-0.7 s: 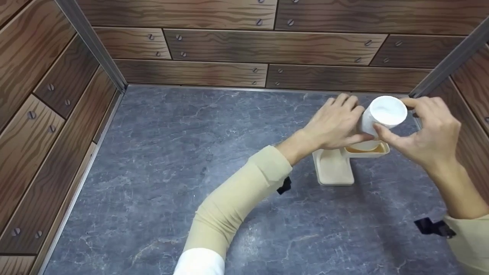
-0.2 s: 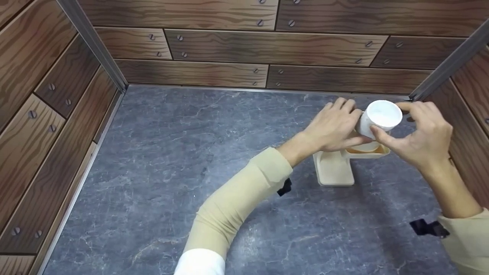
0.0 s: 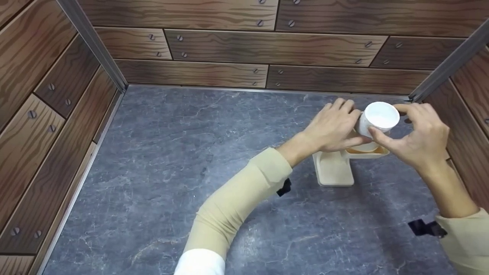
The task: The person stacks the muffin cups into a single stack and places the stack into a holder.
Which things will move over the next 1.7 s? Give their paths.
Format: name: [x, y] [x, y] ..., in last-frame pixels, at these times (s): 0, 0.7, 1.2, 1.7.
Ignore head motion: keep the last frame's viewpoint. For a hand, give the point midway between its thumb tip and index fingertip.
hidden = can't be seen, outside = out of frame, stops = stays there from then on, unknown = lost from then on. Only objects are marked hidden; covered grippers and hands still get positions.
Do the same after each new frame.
right hand: [386, 123] [383, 125] [380, 127] [377, 129]

